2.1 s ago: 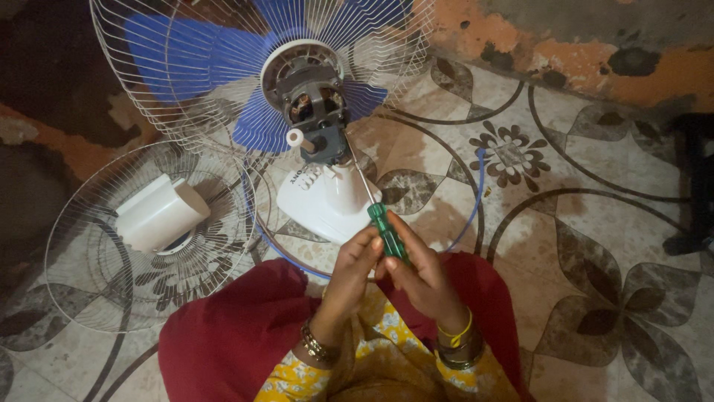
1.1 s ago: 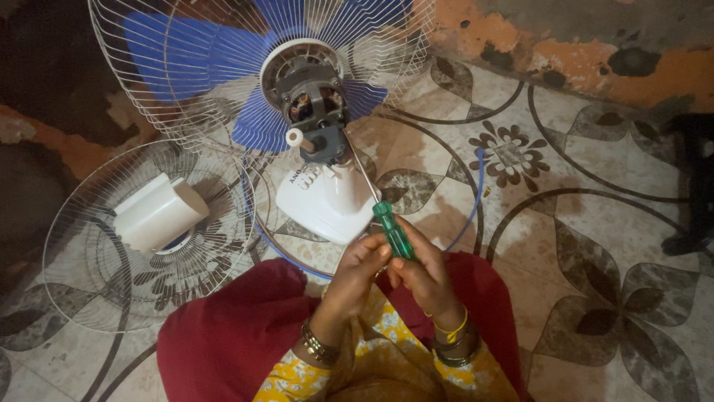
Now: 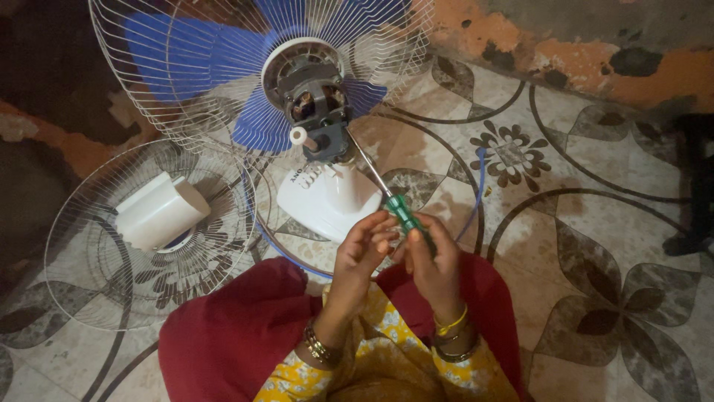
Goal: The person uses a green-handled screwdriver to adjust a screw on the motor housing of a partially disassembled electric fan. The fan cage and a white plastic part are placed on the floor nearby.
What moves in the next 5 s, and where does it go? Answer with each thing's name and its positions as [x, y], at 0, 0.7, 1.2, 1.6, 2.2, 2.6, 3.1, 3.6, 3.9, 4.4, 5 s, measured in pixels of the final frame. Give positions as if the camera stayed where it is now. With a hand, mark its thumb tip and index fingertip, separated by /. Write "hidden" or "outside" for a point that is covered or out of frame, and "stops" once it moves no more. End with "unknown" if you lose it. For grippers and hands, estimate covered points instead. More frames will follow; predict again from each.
green-handled screwdriver: [396, 205] [373, 211] [363, 216] [360, 217] [367, 214] [366, 218] [371, 213] [378, 204] stops
table fan with blue blades: [310, 96] [314, 96] [313, 102] [314, 98] [314, 99] [314, 98] [308, 112] [323, 86] [325, 90] [319, 96] [323, 96]
left hand: [385, 244]/[384, 215] [383, 238]/[385, 232] [375, 239]/[367, 239] [370, 235]/[365, 234] [363, 231]/[376, 233] [360, 229]/[381, 229] [368, 225]/[386, 223] [379, 217]/[396, 221] [375, 218]/[394, 220] stops
right hand: [412, 229]/[405, 215] [399, 231]/[380, 250] [372, 259]/[362, 260] [375, 258]/[364, 257] [388, 242]/[373, 253] [372, 251]/[358, 262] [385, 250]/[371, 253] [389, 243]/[378, 259] [385, 243]/[383, 275] [383, 246]/[367, 244] [382, 240]/[374, 255]

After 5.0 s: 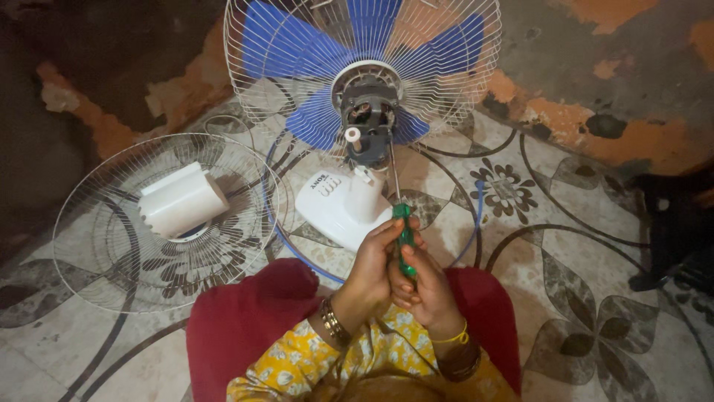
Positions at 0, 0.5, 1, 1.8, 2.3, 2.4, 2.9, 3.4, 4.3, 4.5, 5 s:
green-handled screwdriver: [400, 210] [399, 209] [406, 209] [396, 203] [427, 199] [427, 200] [426, 195] [439, 189] [453, 204] [443, 210] [431, 229]
table fan with blue blades: [367, 107] [367, 107] [367, 110] [359, 104] [365, 104] [361, 109] [360, 111] [353, 103] [354, 124] stops
left hand: [398, 221]/[413, 224] [392, 219]/[416, 216] [402, 228]/[405, 202] [388, 220]/[397, 192] [416, 247]/[416, 208] [420, 258]/[424, 218] [436, 277]/[440, 226] [431, 238]/[423, 194] [454, 210]/[456, 195] [458, 230]/[443, 201] [438, 242]/[438, 219]
right hand: [409, 242]/[398, 256] [412, 250]/[397, 267] [406, 256]/[421, 228] [387, 269]/[399, 245] [461, 252]/[442, 232] [463, 249]/[442, 232] [440, 234]/[449, 211] [450, 217]/[455, 197] [465, 213]/[475, 195] [447, 230]/[469, 193] [411, 255]/[436, 237]

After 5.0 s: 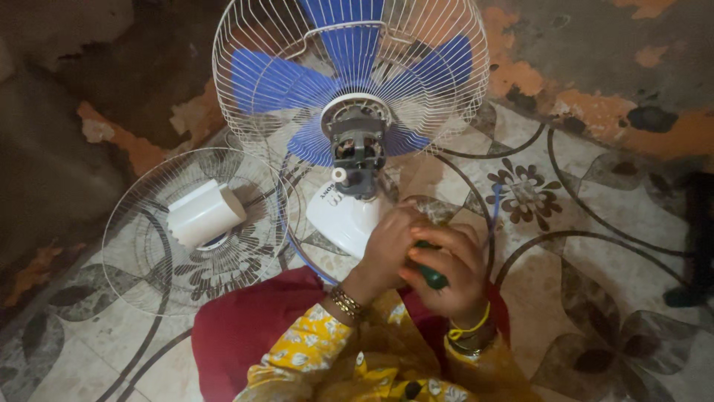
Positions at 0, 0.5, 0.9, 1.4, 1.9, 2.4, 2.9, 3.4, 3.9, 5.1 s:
green-handled screwdriver: [419, 240] [414, 222] [412, 227] [410, 230] [409, 228] [408, 228] [415, 244] stops
left hand: [431, 251]/[429, 230] [428, 247]/[428, 220] [426, 252]/[425, 225] [426, 252]/[425, 227] [427, 253]/[424, 227] [426, 251]/[423, 228] [422, 251]/[427, 226] [422, 253]/[416, 232] [416, 244]/[423, 217] [415, 250]/[421, 228]
right hand: [398, 265]/[417, 250] [414, 258]/[423, 248] [411, 267]/[422, 258] [410, 266]/[420, 256] [408, 266]/[419, 255] [408, 265]/[419, 254] [408, 275]/[421, 260] [402, 274]/[437, 257] [408, 271]/[436, 256] [411, 287]/[431, 262]

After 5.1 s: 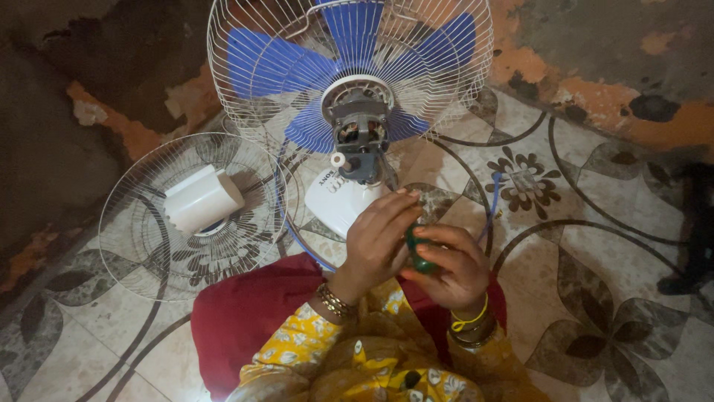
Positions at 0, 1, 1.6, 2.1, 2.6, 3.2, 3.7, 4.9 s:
green-handled screwdriver: [412, 227] [404, 231] [412, 215] [411, 215] [411, 215] [407, 230] [403, 229] [389, 221]
left hand: [407, 234]/[413, 211] [410, 233]/[402, 206] [409, 235]/[409, 218] [408, 240]/[410, 220] [409, 240]/[410, 220] [417, 243]/[410, 215] [416, 236]/[407, 211] [399, 228]/[399, 202]
right hand: [402, 271]/[422, 246] [407, 276]/[402, 249] [404, 272]/[434, 249] [406, 272]/[435, 252] [408, 272]/[434, 251] [411, 271]/[413, 248] [412, 272]/[415, 248] [393, 257]/[402, 242]

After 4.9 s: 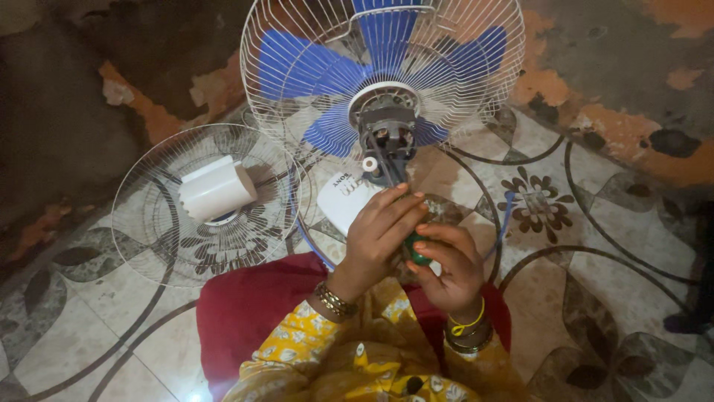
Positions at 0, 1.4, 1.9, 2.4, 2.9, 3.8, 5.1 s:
green-handled screwdriver: [409, 223] [405, 212] [404, 209] [407, 217] [407, 217] [410, 202] [400, 199]
left hand: [419, 230]/[422, 205] [401, 226]/[407, 202] [409, 228]/[411, 204] [410, 224]/[414, 200] [401, 222]/[404, 210] [414, 232]/[423, 212] [425, 246]/[426, 222]
right hand: [409, 259]/[420, 245] [396, 261]/[430, 239] [395, 264]/[424, 242] [410, 256]/[425, 241] [415, 254]/[419, 235] [416, 248]/[432, 233] [415, 255]/[428, 239]

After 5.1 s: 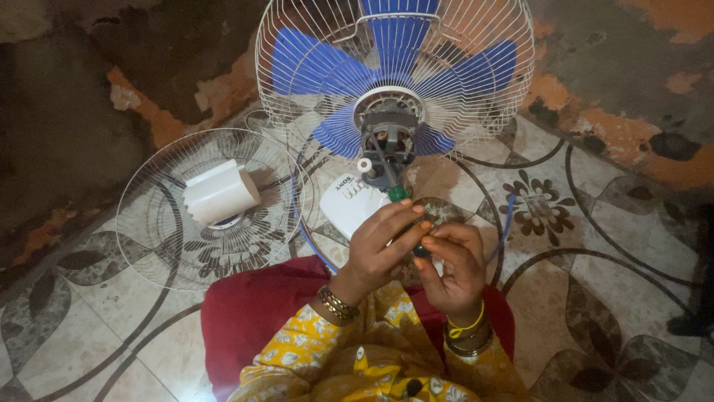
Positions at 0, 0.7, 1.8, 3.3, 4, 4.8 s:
green-handled screwdriver: [400, 199] [399, 201] [402, 199] [436, 204] stops
left hand: [426, 246]/[427, 222] [419, 244]/[416, 219] [389, 198]/[371, 163] [418, 200]/[415, 157] [429, 209]/[416, 175] [424, 202]/[436, 185]
right hand: [416, 255]/[429, 239] [402, 260]/[431, 242] [404, 254]/[431, 235] [464, 247]/[498, 238] [462, 241]/[480, 234] [459, 246]/[479, 236]

